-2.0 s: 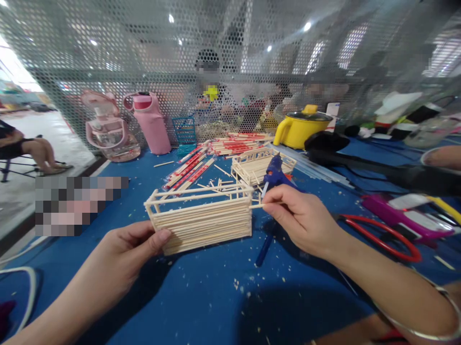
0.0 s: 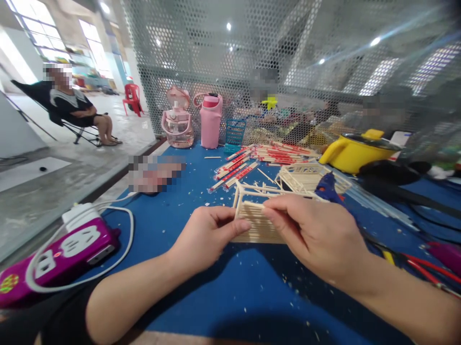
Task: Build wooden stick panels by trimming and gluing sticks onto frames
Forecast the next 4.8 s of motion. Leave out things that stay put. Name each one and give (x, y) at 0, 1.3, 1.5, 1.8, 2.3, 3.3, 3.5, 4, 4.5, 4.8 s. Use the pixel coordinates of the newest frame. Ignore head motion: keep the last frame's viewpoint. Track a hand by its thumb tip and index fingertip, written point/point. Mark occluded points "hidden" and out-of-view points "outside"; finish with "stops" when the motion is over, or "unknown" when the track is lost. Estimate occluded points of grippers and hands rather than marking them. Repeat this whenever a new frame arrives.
wooden stick panel frame: (261, 217) (266, 217) (266, 217) (268, 218) (272, 214) (267, 209) (266, 209) (265, 210) (263, 205) (264, 206)
short wooden stick: (255, 204) (261, 202) (256, 202) (261, 201) (335, 165) hidden hidden hidden hidden hidden
left hand: (253, 222)/(258, 219) (252, 224)/(257, 223) (252, 225)/(257, 227) (251, 224)/(255, 229) (248, 215)/(253, 216) (249, 219)/(252, 222) (249, 219)/(253, 220) (248, 219)/(252, 217) (245, 216)/(249, 213) (241, 209)/(244, 211)
right hand: (269, 212)/(267, 214) (285, 206)/(263, 202) (275, 202)/(260, 204) (290, 201)/(275, 201) (339, 177)/(341, 177) (271, 212)/(256, 202) (271, 212)/(254, 201) (267, 213)/(252, 199) (270, 216)/(252, 200) (278, 257)/(269, 252)

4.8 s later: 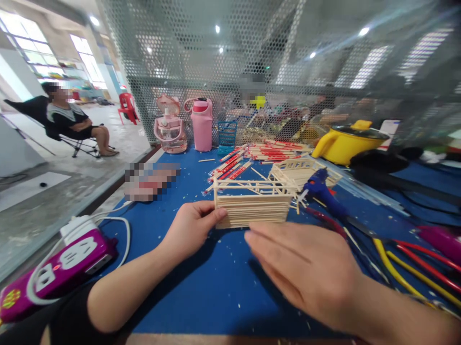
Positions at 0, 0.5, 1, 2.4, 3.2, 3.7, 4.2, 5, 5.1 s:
wooden stick panel frame: (252, 204) (253, 193) (270, 187) (281, 211) (277, 213) (280, 209) (276, 208) (273, 207) (272, 203)
left hand: (230, 210)/(234, 211) (231, 202)/(234, 201) (248, 226)/(243, 226) (270, 196)/(238, 154) (266, 196)/(234, 155) (262, 196)/(241, 156) (255, 231)/(253, 191) (251, 229)/(248, 191) (250, 229)/(247, 191)
right hand: (262, 252)/(254, 248) (310, 210)/(308, 202) (288, 187)/(277, 171) (291, 214)/(278, 186) (283, 220)/(276, 197) (285, 212)/(279, 193) (284, 215)/(279, 196) (280, 221)/(275, 199) (280, 220)/(275, 200)

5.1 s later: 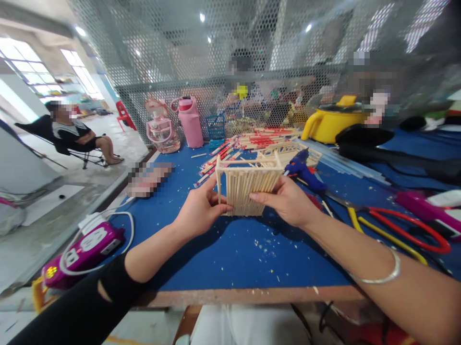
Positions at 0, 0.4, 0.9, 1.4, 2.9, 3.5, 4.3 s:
left hand: (231, 211)/(229, 180) (230, 210)/(228, 180) (231, 187)/(205, 154) (232, 185)/(204, 151) (226, 193)/(212, 160) (229, 197)/(211, 162) (228, 196)/(212, 164)
right hand: (249, 199)/(247, 184) (250, 199)/(246, 184) (248, 199)/(244, 181) (249, 199)/(246, 181) (248, 193)/(243, 176) (249, 194)/(242, 180) (305, 182)/(308, 175)

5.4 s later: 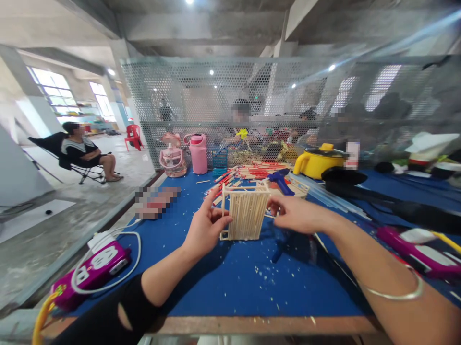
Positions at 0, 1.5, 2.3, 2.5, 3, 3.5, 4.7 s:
wooden stick panel frame: (245, 213) (241, 218) (236, 204) (236, 212) (237, 209) (243, 209) (238, 215)
left hand: (231, 218)/(218, 189) (235, 216)/(217, 192) (230, 212)/(220, 190) (231, 212)/(218, 193) (228, 212)/(217, 189) (229, 217)/(224, 193) (228, 206)/(210, 182)
right hand: (272, 218)/(264, 210) (255, 218)/(245, 211) (251, 216)/(246, 205) (251, 214)/(246, 210) (253, 214)/(248, 208) (251, 220)/(247, 213) (249, 228)/(242, 219)

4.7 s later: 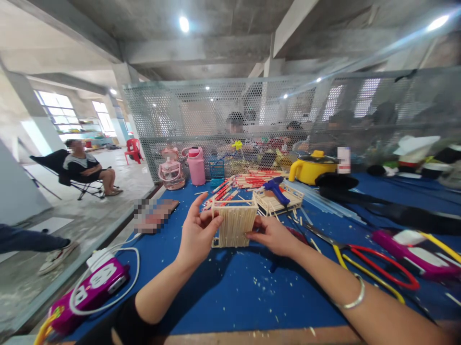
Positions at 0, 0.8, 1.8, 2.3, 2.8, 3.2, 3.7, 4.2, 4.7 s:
wooden stick panel frame: (234, 224) (235, 226) (240, 218) (240, 214) (239, 218) (239, 217) (239, 218) (235, 213) (222, 200)
left hand: (223, 216)/(206, 193) (225, 217)/(210, 197) (224, 220)/(219, 205) (188, 194)/(185, 190) (227, 229)/(229, 225) (229, 235)/(229, 224) (230, 228)/(230, 226) (226, 224)/(226, 221) (213, 213)/(214, 208)
right hand: (245, 236)/(238, 228) (246, 240)/(239, 232) (250, 225)/(244, 217) (250, 223)/(246, 219) (250, 223)/(244, 215) (250, 223)/(246, 217) (249, 224)/(245, 217) (259, 207)/(250, 215) (262, 218)/(261, 222)

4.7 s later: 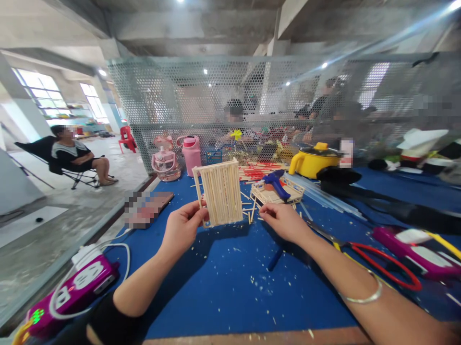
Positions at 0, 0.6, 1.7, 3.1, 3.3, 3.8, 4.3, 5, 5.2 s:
wooden stick panel frame: (219, 195) (225, 201) (238, 215) (230, 204) (229, 202) (226, 202) (230, 206) (237, 212) (237, 213)
blue-handled cutting pliers: (279, 256) (279, 256) (279, 256) (279, 256) (279, 256) (279, 256) (279, 256) (286, 241) (298, 242)
clear plastic wrapper: hidden hidden hidden (306, 252) (307, 252) (304, 270) hidden hidden hidden
left hand: (208, 209)/(210, 203) (216, 212)/(216, 212) (224, 228)/(222, 222) (216, 219)/(220, 217) (217, 218)/(221, 216) (217, 216)/(219, 215) (221, 218)/(222, 215) (221, 227)/(225, 228) (222, 227)/(226, 229)
right hand: (261, 214)/(260, 217) (265, 218)/(250, 210) (248, 222)/(244, 210) (302, 283)/(294, 268) (305, 255)/(304, 244) (292, 242)/(297, 252) (261, 231)/(269, 226) (261, 256)/(263, 248) (275, 262)/(274, 256)

